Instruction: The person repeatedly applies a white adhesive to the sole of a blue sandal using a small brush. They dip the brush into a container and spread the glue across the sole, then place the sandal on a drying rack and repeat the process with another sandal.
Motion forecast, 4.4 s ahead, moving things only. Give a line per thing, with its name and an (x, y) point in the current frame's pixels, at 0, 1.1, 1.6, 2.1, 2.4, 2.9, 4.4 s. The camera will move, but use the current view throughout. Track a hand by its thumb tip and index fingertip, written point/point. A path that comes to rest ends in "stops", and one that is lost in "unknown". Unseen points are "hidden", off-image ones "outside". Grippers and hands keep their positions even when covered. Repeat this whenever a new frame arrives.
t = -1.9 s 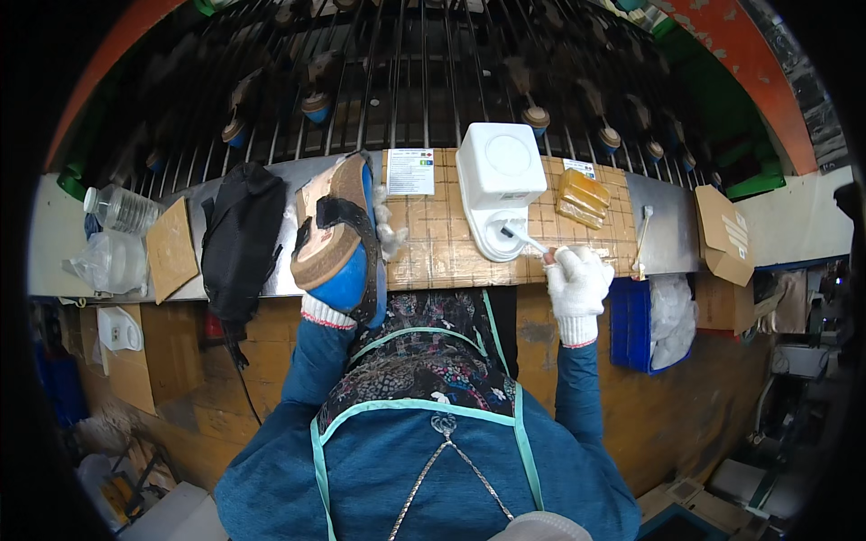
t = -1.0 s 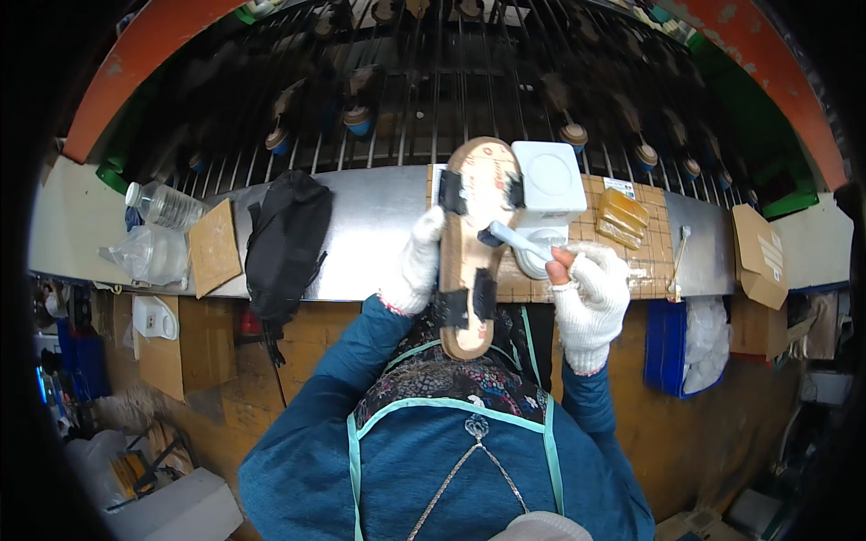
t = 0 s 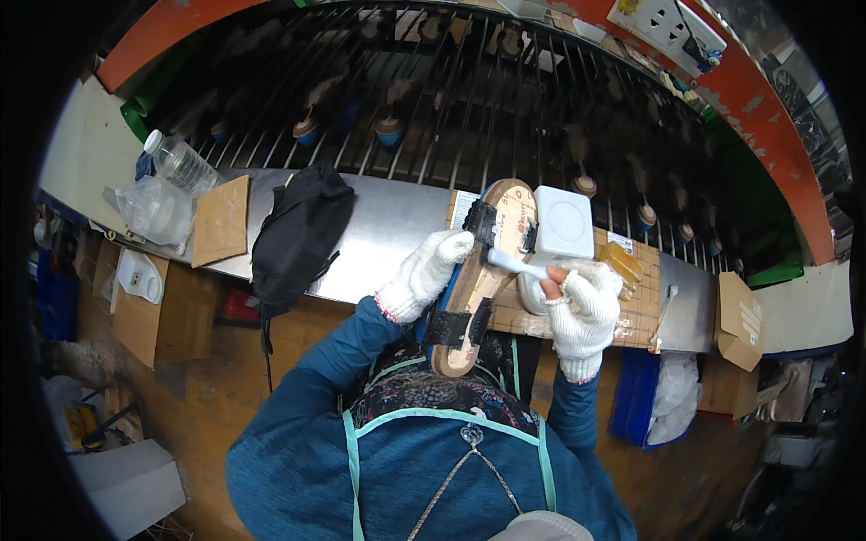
small light-blue glue brush: (521, 266) (524, 270) (519, 286) (519, 312) (507, 298) (473, 338) (501, 292)
black-strapped sandal on blue last: (480, 275) (491, 275) (496, 251) (495, 248) (472, 239) (443, 233) (486, 259)
left hand: (462, 239)/(472, 238) (474, 223)/(496, 229) (478, 191)/(502, 210) (477, 186)/(505, 205) (431, 182)/(467, 189) (401, 179)/(437, 183) (459, 207)/(489, 212)
right hand: (540, 286)/(550, 272) (544, 294)/(555, 282) (540, 307)/(552, 295) (544, 316)/(556, 315) (525, 320)/(534, 308) (504, 341)/(515, 335) (531, 307)/(543, 309)

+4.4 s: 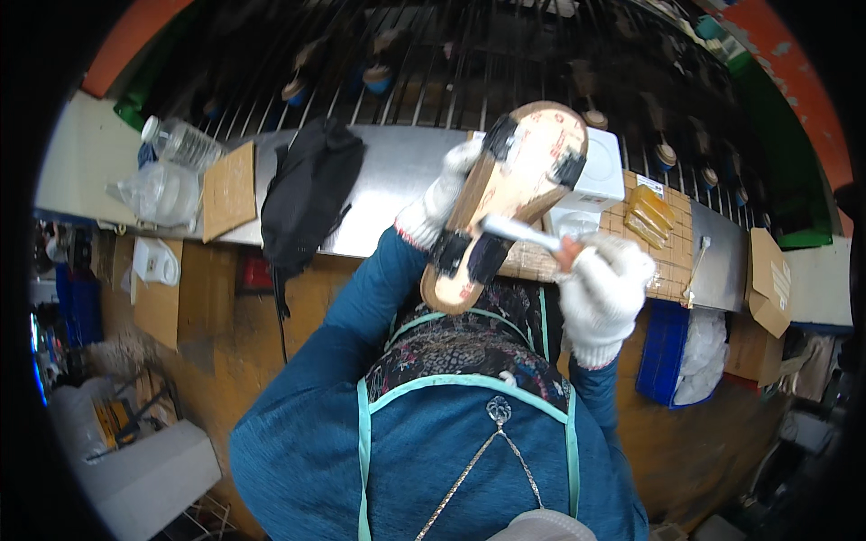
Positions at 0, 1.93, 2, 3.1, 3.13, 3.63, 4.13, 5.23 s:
small light-blue glue brush: (525, 234) (627, 112) (629, 113) (602, 259) (601, 258) (596, 258) (601, 233) (576, 223)
black-strapped sandal on blue last: (507, 200) (446, 71) (446, 72) (480, 60) stops
black-strapped sandal on blue last: (590, 103) (587, 110) (587, 112) (419, 197) (413, 201) (417, 218) (519, 225) (517, 221)
left hand: (474, 144)/(507, 149) (436, 86)/(449, 80) (431, 90)/(443, 82) (402, 192)/(403, 116) (388, 195)/(401, 112) (332, 184)/(398, 106) (501, 200)/(484, 143) (506, 208)/(496, 164)
right hand: (558, 250)/(571, 252) (595, 117)/(615, 129) (600, 118)/(619, 131) (614, 278)/(620, 281) (613, 276)/(619, 279) (613, 269)/(616, 276) (619, 257)/(633, 251) (601, 225)/(616, 213)

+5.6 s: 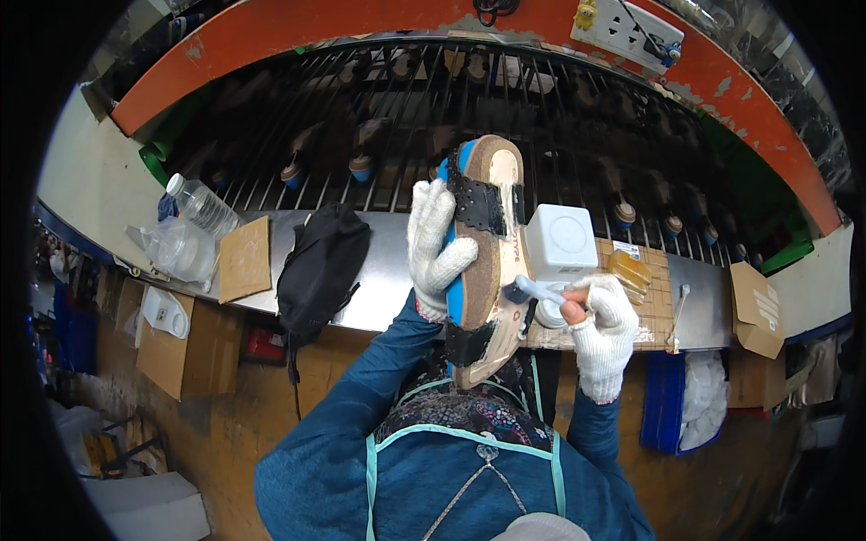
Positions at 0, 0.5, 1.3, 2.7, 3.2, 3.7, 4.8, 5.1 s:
small light-blue glue brush: (543, 292) (538, 249) (542, 313) (533, 297) (510, 346) (523, 332) (536, 291) (555, 224)
black-strapped sandal on blue last: (484, 261) (489, 263) (494, 252) (483, 239) (488, 246) (491, 254) (492, 268) (495, 280)
left hand: (488, 256)/(474, 245) (484, 254)/(474, 243) (498, 245)/(485, 225) (484, 225)/(470, 193) (496, 232)/(472, 192) (508, 246)/(487, 193) (503, 266)/(478, 233) (501, 278)/(488, 257)
right hand: (556, 303)/(565, 294) (559, 272)/(574, 262) (557, 315)/(576, 306) (548, 324)/(561, 314) (539, 344)/(558, 331) (544, 344)/(564, 333) (551, 309)/(566, 297) (568, 251)/(582, 242)

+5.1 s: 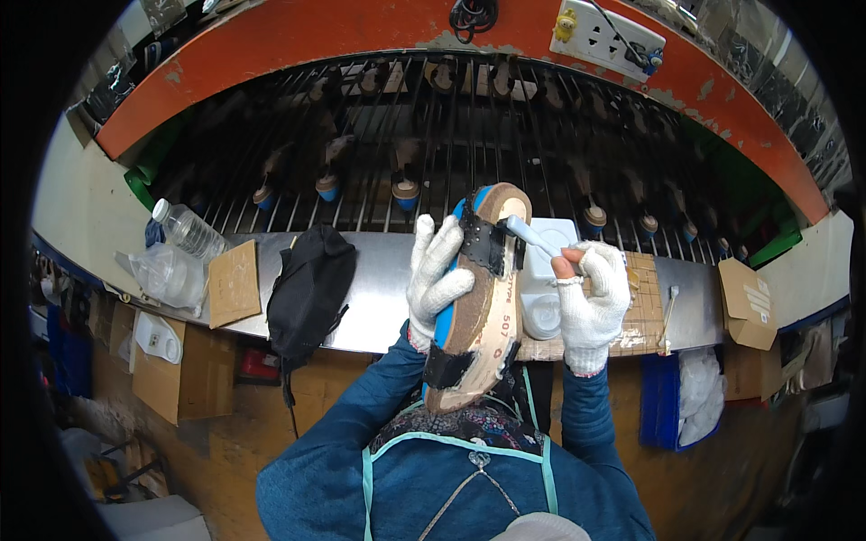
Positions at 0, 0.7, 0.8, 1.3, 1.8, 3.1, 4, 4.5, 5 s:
small light-blue glue brush: (536, 239) (560, 316) (579, 314) (565, 323) (556, 321) (516, 299) (523, 300) (519, 333) (534, 327)
black-strapped sandal on blue last: (479, 299) (484, 302) (459, 298) (416, 294) (465, 307) (479, 311) (490, 315) (488, 298) (495, 298)
left hand: (484, 296)/(470, 276) (490, 287)/(479, 267) (490, 287)/(464, 246) (386, 269)/(431, 257) (428, 257)/(468, 263) (460, 277)/(479, 285) (466, 256)/(493, 265) (459, 239)/(488, 252) (463, 240)/(491, 246)
right hand: (550, 266)/(564, 256) (575, 324)/(581, 315) (589, 332)/(594, 330) (579, 337)/(588, 341) (572, 332)/(574, 334) (534, 308)/(545, 295) (542, 317)/(554, 305) (535, 346)/(547, 334) (549, 335)/(562, 326)

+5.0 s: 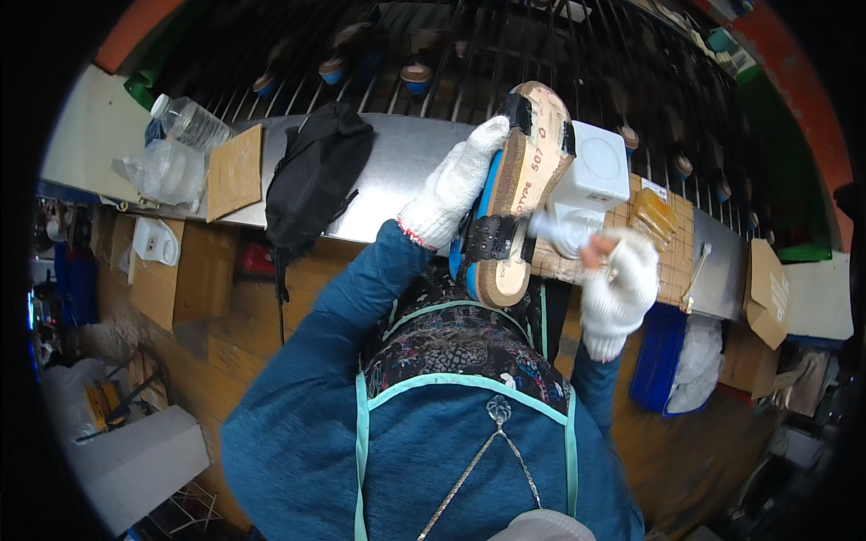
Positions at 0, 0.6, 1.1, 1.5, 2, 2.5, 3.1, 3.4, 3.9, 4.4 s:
small light-blue glue brush: (559, 235) (515, 255) (502, 297) (519, 269) (510, 297) (498, 287) (503, 294) (543, 201) (582, 215) (697, 239)
black-strapped sandal on blue last: (518, 193) (464, 169) (479, 183) (501, 195) (508, 201) (495, 174) (486, 170) (508, 199) (477, 159) (514, 86)
left hand: (489, 117)/(520, 137) (414, 117)/(455, 121) (447, 103)/(489, 118) (477, 116)/(516, 132) (473, 121)/(530, 136) (457, 103)/(505, 109) (443, 107)/(495, 106) (454, 156)/(498, 152) (467, 129)/(495, 134) (485, 73)/(526, 94)
right hand: (574, 249)/(591, 240) (535, 283)/(550, 276) (530, 293)/(549, 282) (538, 282)/(557, 271) (533, 298)/(549, 283) (530, 293)/(545, 284) (533, 297)/(548, 294) (564, 231)/(580, 231) (591, 230)/(595, 225) (688, 250)/(663, 244)

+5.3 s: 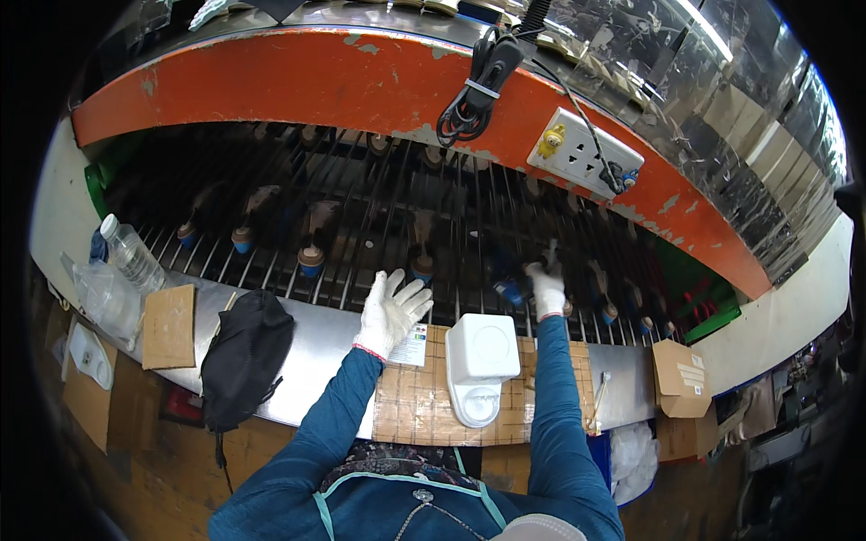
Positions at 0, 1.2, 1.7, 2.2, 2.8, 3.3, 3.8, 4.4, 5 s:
small light-blue glue brush: (552, 254) (498, 412) (492, 410) (497, 418) (470, 395) (481, 363) (481, 388) (467, 406) (462, 383)
black-strapped sandal on blue last: (507, 277) (303, 412) (277, 385) (368, 407) (424, 406) (420, 414) (426, 410) (417, 393) (411, 390)
left hand: (380, 273)/(402, 272) (351, 386)/(327, 301) (338, 349)/(323, 289) (360, 376)/(348, 339) (402, 391)/(387, 338) (411, 395)/(404, 373) (423, 394)/(417, 382) (411, 384)/(402, 376) (395, 374)/(387, 351)
right hand: (529, 262)/(539, 260) (512, 424)/(519, 427) (506, 423)/(511, 421) (508, 427)/(504, 431) (483, 414)/(490, 403) (500, 381)/(513, 369) (496, 403)/(510, 389) (484, 421)/(490, 410) (483, 405)/(497, 394)

